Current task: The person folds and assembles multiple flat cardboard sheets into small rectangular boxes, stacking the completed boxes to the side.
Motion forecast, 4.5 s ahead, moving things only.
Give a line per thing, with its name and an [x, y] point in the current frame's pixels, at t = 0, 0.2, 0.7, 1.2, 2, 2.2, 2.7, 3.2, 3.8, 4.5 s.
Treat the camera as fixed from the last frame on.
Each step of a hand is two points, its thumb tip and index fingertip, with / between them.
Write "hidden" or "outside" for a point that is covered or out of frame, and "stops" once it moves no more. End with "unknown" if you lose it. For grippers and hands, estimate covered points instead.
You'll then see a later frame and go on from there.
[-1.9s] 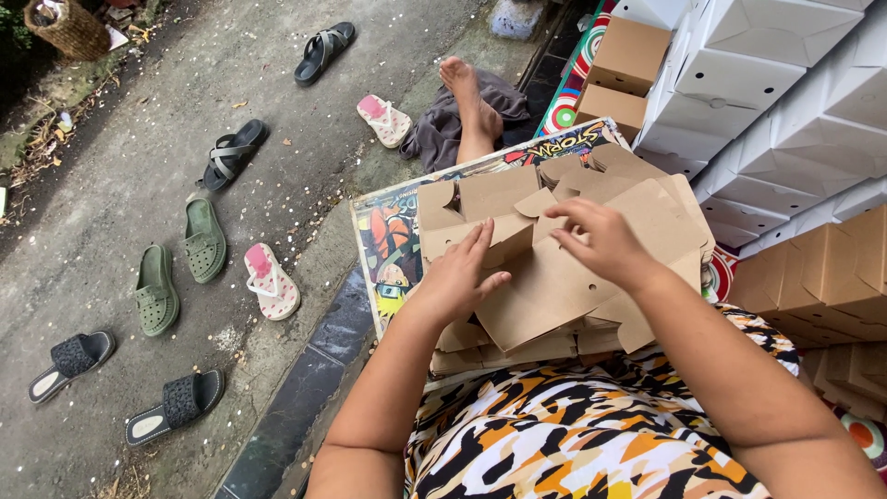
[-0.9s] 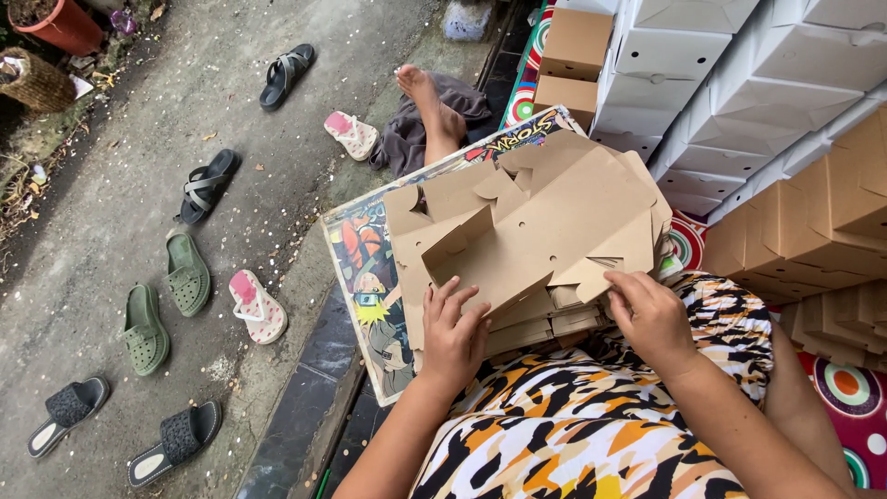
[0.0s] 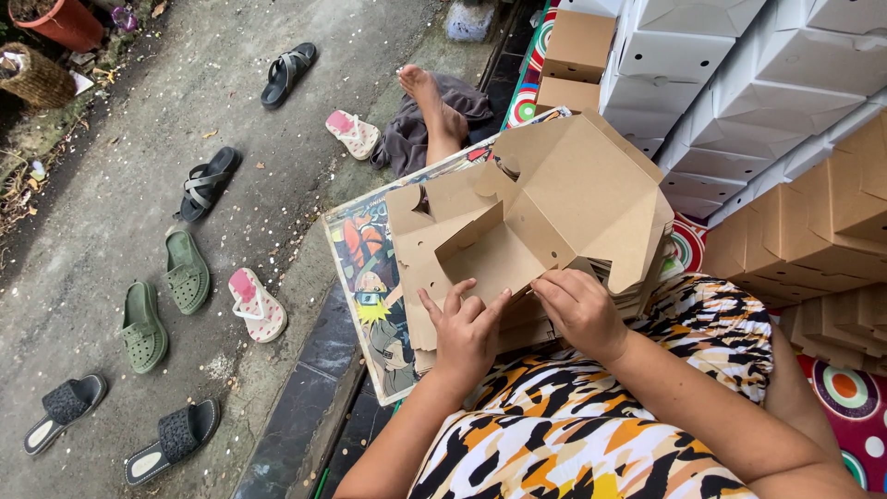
brown cardboard folding box: [534, 233] [533, 234] [523, 243] [517, 250] [524, 245] [527, 246] [525, 248] [526, 247] [527, 249] [521, 246]
left hand: [492, 312]/[509, 295] [494, 313]/[510, 296] [498, 312]/[510, 295] [496, 351]/[476, 306] [457, 257]/[457, 256] [462, 263]/[460, 266] [468, 255]/[467, 257] [479, 263]/[474, 248] [491, 288]/[491, 263] [433, 223]/[434, 222]
right hand: [536, 288]/[530, 285] [532, 287]/[527, 283] [534, 305]/[513, 294] [544, 309]/[543, 288] [503, 331]/[477, 301] [501, 333]/[487, 303] [502, 330]/[491, 301] [502, 328]/[493, 299] [525, 288]/[519, 255] [595, 200]/[592, 196]

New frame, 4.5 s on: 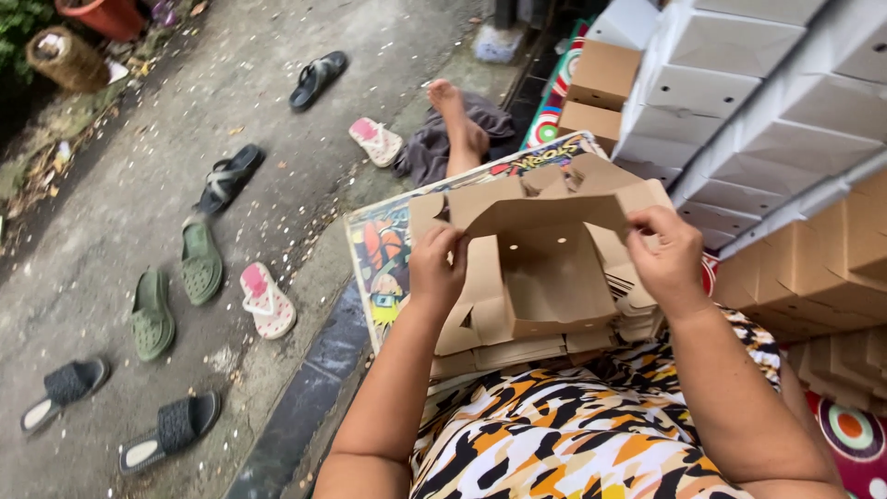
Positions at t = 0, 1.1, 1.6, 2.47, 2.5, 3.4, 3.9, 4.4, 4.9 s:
brown cardboard folding box: [552, 266] [529, 260] [550, 256] [551, 261] [551, 262] [548, 241] [546, 241] [548, 242] [559, 228]
left hand: [466, 237]/[468, 236] [481, 250]/[477, 243] [501, 255]/[497, 246] [509, 249]/[505, 216] [509, 251]/[505, 216] [513, 281]/[505, 221] [511, 280]/[506, 228] [510, 293]/[509, 226] [523, 276]/[492, 211]
right hand: [628, 226]/[626, 222] [580, 266]/[583, 223] [595, 264]/[598, 223] [595, 286]/[606, 231] [595, 287]/[606, 230] [592, 281]/[593, 235] [587, 284]/[576, 248] [586, 286]/[573, 257] [611, 281]/[614, 239]

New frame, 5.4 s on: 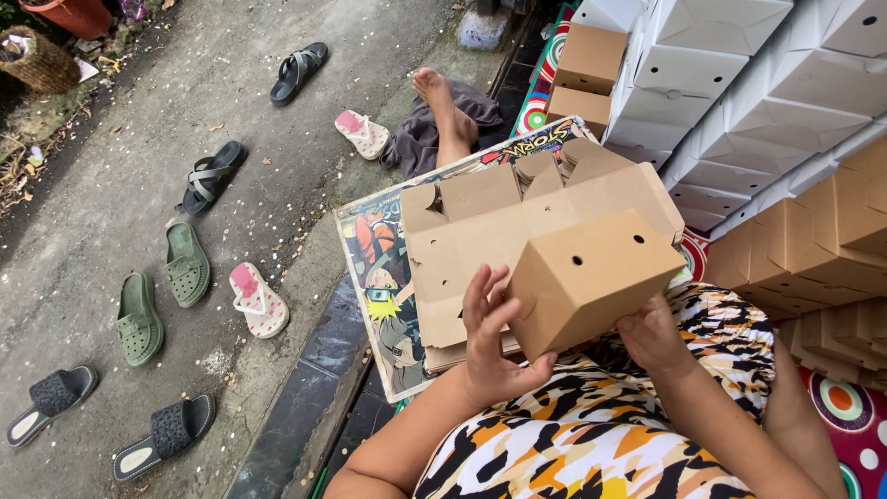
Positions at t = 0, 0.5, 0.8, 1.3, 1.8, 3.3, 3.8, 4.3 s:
brown cardboard folding box: [593, 281] [550, 278] outside outside outside outside hidden hidden
left hand: [559, 349]/[518, 299] [529, 340]/[474, 258] [524, 312]/[530, 280] [504, 299]/[516, 280] [491, 295]/[500, 279] [480, 303]/[484, 281] [473, 344]/[464, 268] [468, 343]/[463, 269]
right hand: [619, 317]/[628, 264] [630, 323]/[621, 257] outside outside outside outside [704, 316]/[764, 281] [515, 324]/[504, 301]

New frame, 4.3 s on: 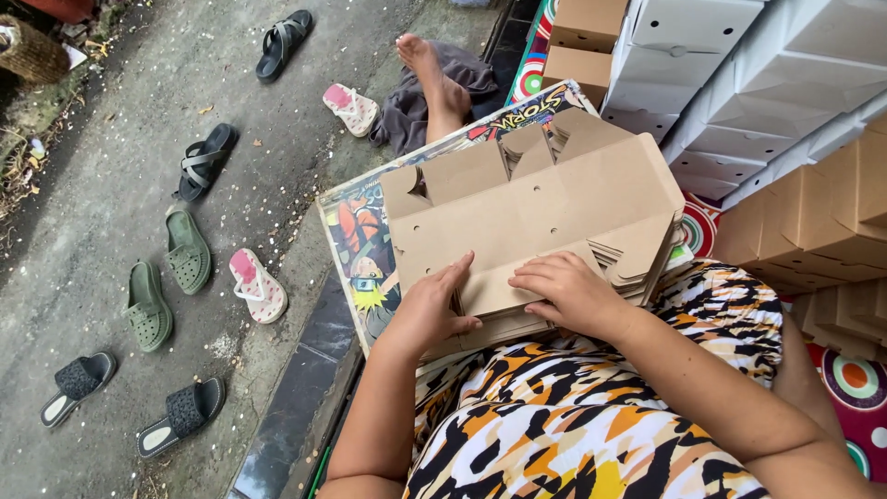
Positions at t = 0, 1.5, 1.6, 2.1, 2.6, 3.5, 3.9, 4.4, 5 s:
brown cardboard folding box: [534, 222] [538, 221] [538, 214] [538, 212] [539, 215] [532, 238] [512, 238] [515, 232] [521, 246]
left hand: [477, 329]/[471, 253] [450, 278]/[447, 280] [447, 276]/[447, 280] [479, 276]/[466, 287] [463, 275]/[450, 285] [478, 289]/[485, 280] [466, 293]/[473, 264] [455, 286]/[466, 277] [467, 294]/[471, 293]
right hand: [526, 307]/[514, 284] [523, 262]/[517, 258] [521, 263]/[515, 257] [518, 264]/[512, 263] [518, 265]/[513, 263] [525, 275]/[518, 270] [595, 287]/[595, 223] [639, 267]/[624, 252] [640, 262]/[628, 248]

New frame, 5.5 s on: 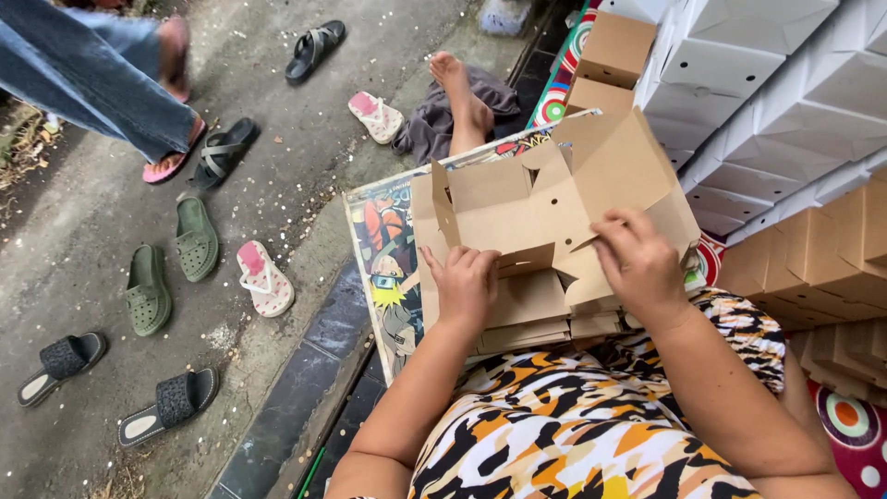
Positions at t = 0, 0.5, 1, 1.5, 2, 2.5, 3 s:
brown cardboard folding box: [554, 215] [561, 220] [560, 216] [560, 200] [546, 209] [553, 207] [570, 239]
left hand: [492, 267]/[498, 263] [486, 266]/[491, 262] [502, 267]/[505, 270] [509, 270]/[517, 268] [517, 279]/[525, 268] [451, 191]/[423, 179] [463, 241]/[462, 197]
right hand: [598, 240]/[595, 228] [634, 304]/[622, 272] [599, 269]/[600, 272] [567, 257]/[568, 259] [556, 275]/[545, 272] [556, 293]/[547, 277] [560, 303]/[557, 278]

